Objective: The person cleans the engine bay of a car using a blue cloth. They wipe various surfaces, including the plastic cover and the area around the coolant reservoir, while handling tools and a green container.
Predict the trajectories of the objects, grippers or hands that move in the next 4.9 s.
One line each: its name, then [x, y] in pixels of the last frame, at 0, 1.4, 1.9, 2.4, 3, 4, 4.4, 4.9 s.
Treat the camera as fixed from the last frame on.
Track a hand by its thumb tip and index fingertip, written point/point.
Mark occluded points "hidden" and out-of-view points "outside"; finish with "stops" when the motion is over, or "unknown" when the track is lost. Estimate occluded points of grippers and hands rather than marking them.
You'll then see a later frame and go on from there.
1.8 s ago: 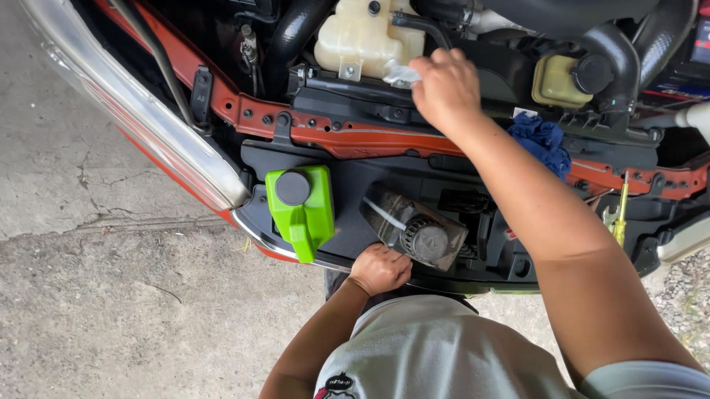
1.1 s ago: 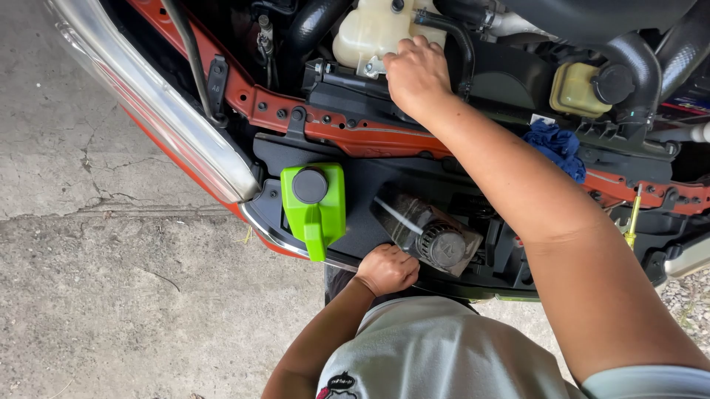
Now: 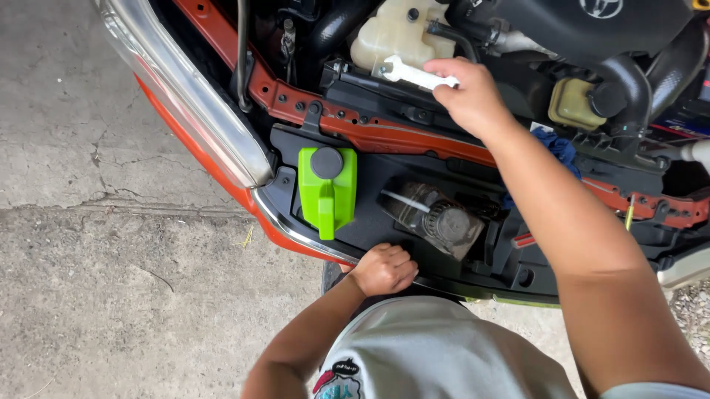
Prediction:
short silver open-end wrench: [419, 76] [320, 75] [330, 71] [336, 68] stops
left hand: [418, 271]/[409, 270] [311, 81]/[313, 74] [321, 74]/[320, 70] [326, 66]/[333, 70] [324, 56]/[328, 65] [335, 54]/[328, 73] [331, 55]/[325, 75] [334, 63]/[329, 75]
right hand: [437, 87]/[425, 66] [449, 256]/[453, 250] [440, 253]/[452, 253] [441, 259]/[442, 240] [442, 259]/[443, 248] [443, 259]/[446, 240] stops

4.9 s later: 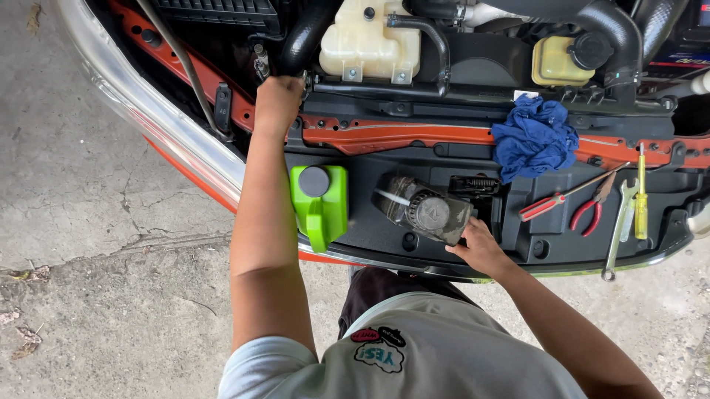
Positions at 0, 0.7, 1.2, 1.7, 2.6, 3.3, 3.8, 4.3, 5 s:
left hand: [298, 80]/[298, 92] [300, 76]/[304, 79] [299, 102]/[295, 90] [294, 71]/[293, 82] [299, 76]/[295, 78] [298, 81]/[296, 82] [294, 76]/[295, 80] [295, 100]/[296, 93] [292, 90]/[294, 84]

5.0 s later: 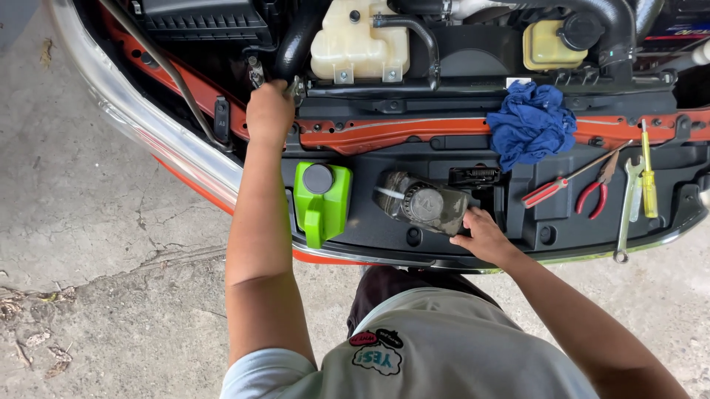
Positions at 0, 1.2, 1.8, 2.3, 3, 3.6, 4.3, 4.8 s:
short silver open-end wrench: [292, 90] [297, 88] [297, 86] [295, 93] [272, 88] [578, 214] [572, 192] [602, 180]
left hand: [287, 98]/[288, 92] [289, 86]/[292, 90] [293, 84]/[293, 83] [290, 101]/[292, 97] [268, 133]/[259, 113] [566, 252]/[569, 245] [559, 173]/[574, 155] [522, 158]/[534, 150]
right hand: [453, 240]/[457, 223] [452, 239]/[462, 229] [453, 239]/[455, 219] [453, 238]/[459, 223] [457, 229]/[461, 219] [544, 233]/[509, 239] [556, 206]/[550, 199] [601, 195]/[594, 187]

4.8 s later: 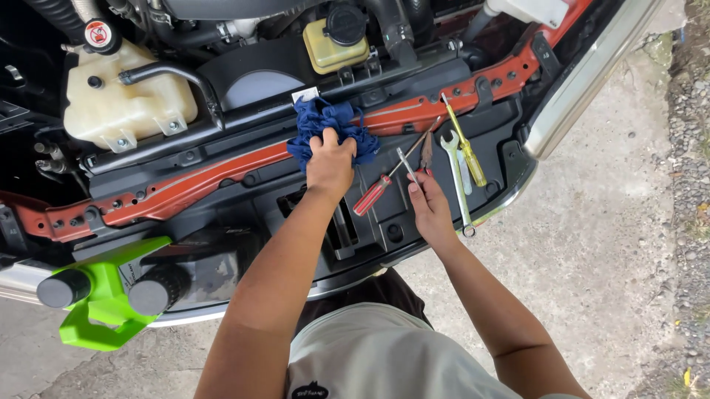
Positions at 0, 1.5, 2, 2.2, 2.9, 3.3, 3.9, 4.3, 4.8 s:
short silver open-end wrench: [410, 171] [412, 148] [402, 187] [400, 187] [395, 193] stops
blue cloth: [332, 134] [330, 129] [330, 129] [331, 131] [363, 180] [311, 101] [236, 142] [275, 128] [152, 174]
left hand: [346, 165]/[347, 157] [344, 160]/[347, 151] [345, 162]/[347, 153] [346, 165]/[348, 153] [383, 223]/[389, 206] [337, 255]/[342, 234] [258, 300]/[246, 294] [268, 299]/[244, 292] [264, 299]/[239, 294]
right hand: [413, 187]/[409, 178] [424, 143]/[413, 139] [411, 183]/[402, 182] [411, 184]/[401, 179] [382, 180]/[370, 165] [303, 150]/[304, 127] [254, 176]/[238, 156] [285, 160]/[272, 142] [193, 195]/[160, 182]

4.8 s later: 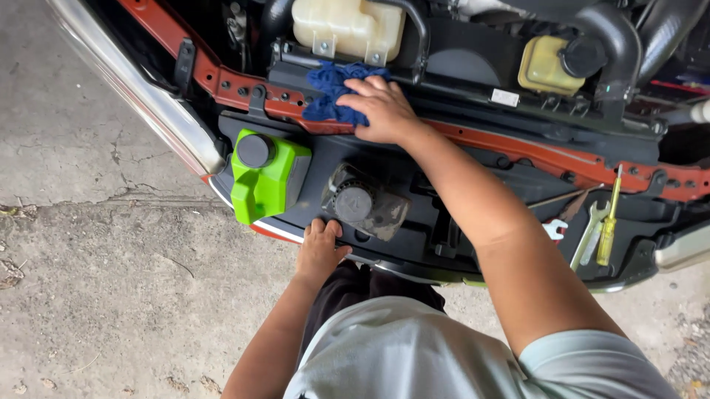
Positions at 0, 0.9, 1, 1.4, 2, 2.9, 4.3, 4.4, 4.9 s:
blue cloth: [342, 94] [496, 90] [501, 97] [487, 106] [409, 146] [436, 176] [436, 176] [428, 161] [380, 148]
green coolant bottle: [267, 175] [267, 175] [267, 175] [267, 175] [267, 175] [263, 185] [527, 151] stops
dark gray oil bottle: [365, 204] [365, 204] [365, 204] [365, 204] [365, 204] [374, 193] [632, 159] stops
left hand: [350, 253]/[335, 237] [348, 253]/[334, 238] [348, 254]/[334, 238] [348, 255]/[334, 238] [303, 254]/[309, 254] [253, 212]/[239, 196] [466, 175]/[468, 145] [441, 174]/[447, 153] [399, 171]/[408, 149]
right hand: [362, 132]/[344, 105] [476, 113]/[488, 83] [470, 116]/[485, 85] [475, 136]/[484, 108] [410, 167]/[412, 137] [377, 229]/[411, 177] [575, 208]/[660, 206] [532, 218]/[595, 204] [393, 244]/[387, 223]

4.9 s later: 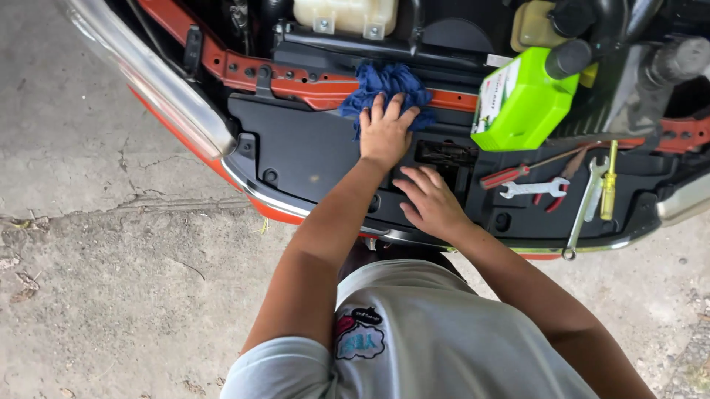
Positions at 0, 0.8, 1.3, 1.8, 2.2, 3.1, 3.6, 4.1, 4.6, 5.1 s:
blue cloth: [385, 98] [255, 111] [286, 161] [419, 192] [365, 146] [373, 90] [335, 95] [253, 125] [212, 145] [173, 118]
left hand: [403, 133]/[410, 110] [300, 144]/[292, 125] [312, 195]/[311, 179] [416, 223]/[422, 208] [349, 164]/[350, 153] [411, 123]/[416, 107] [382, 121]/[382, 111] [305, 145]/[302, 134] [256, 168]/[248, 146] [210, 138]/[200, 124]
right hand: [402, 200]/[395, 179] [414, 209]/[410, 190] [435, 215]/[433, 195] [437, 215]/[425, 185] [450, 218]/[441, 192] [454, 222]/[449, 196] [455, 220]/[450, 193] [450, 227]/[446, 195] [383, 200]/[375, 175] [383, 205]/[377, 180]

